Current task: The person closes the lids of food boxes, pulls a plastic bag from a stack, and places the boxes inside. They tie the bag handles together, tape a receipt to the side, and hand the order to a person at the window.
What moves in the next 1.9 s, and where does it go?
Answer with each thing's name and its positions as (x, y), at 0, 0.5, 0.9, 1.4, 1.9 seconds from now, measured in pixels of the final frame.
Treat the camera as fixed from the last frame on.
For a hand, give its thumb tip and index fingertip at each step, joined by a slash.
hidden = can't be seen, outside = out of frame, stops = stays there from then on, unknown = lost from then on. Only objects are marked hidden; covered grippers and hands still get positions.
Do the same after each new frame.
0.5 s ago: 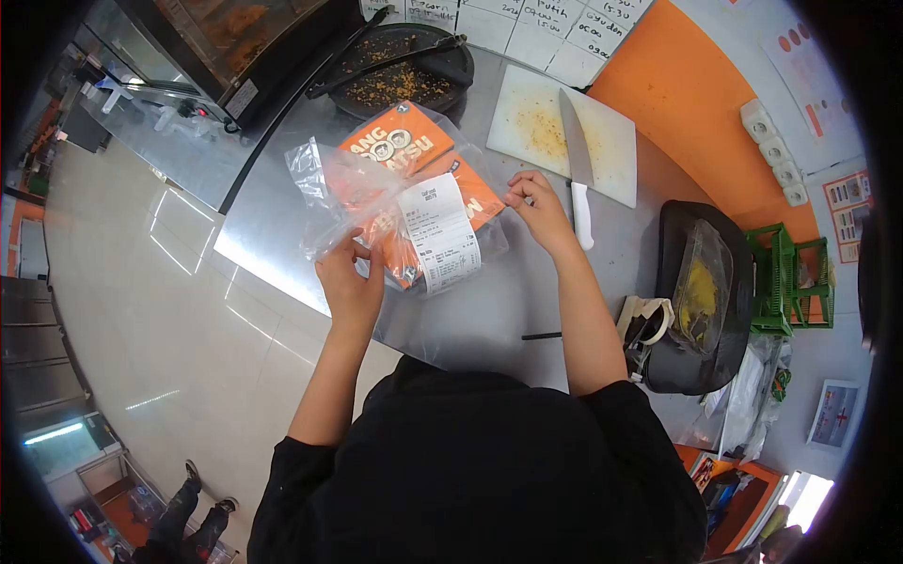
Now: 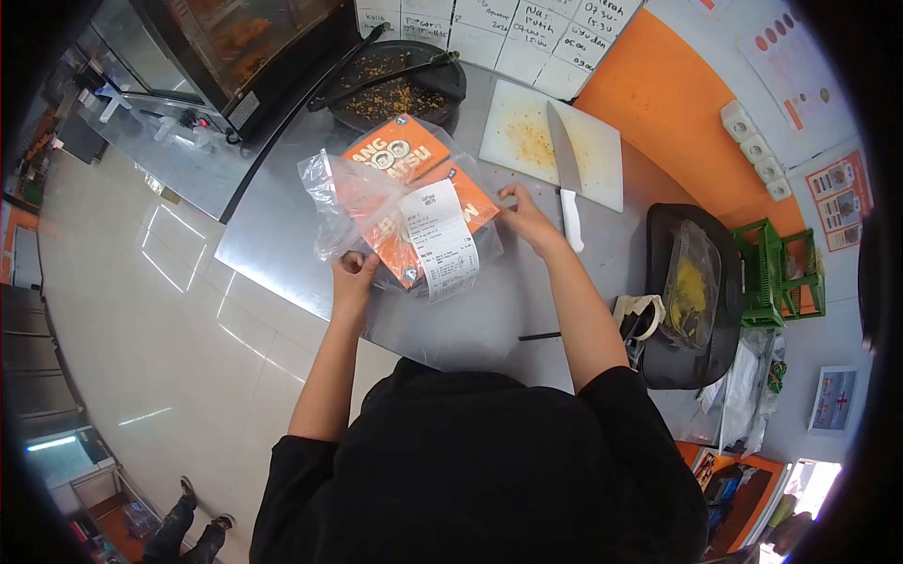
clear plastic bag of orange food boxes with receipt: (409, 211) (402, 215) (445, 263) (646, 540) outside
left hand: (374, 256)/(353, 244) (335, 290)/(333, 278) (383, 266)/(415, 255) (636, 490)/(642, 494) outside
right hand: (492, 203)/(499, 193) (370, 174)/(365, 163) (416, 158)/(422, 158) (725, 543)/(722, 521) outside

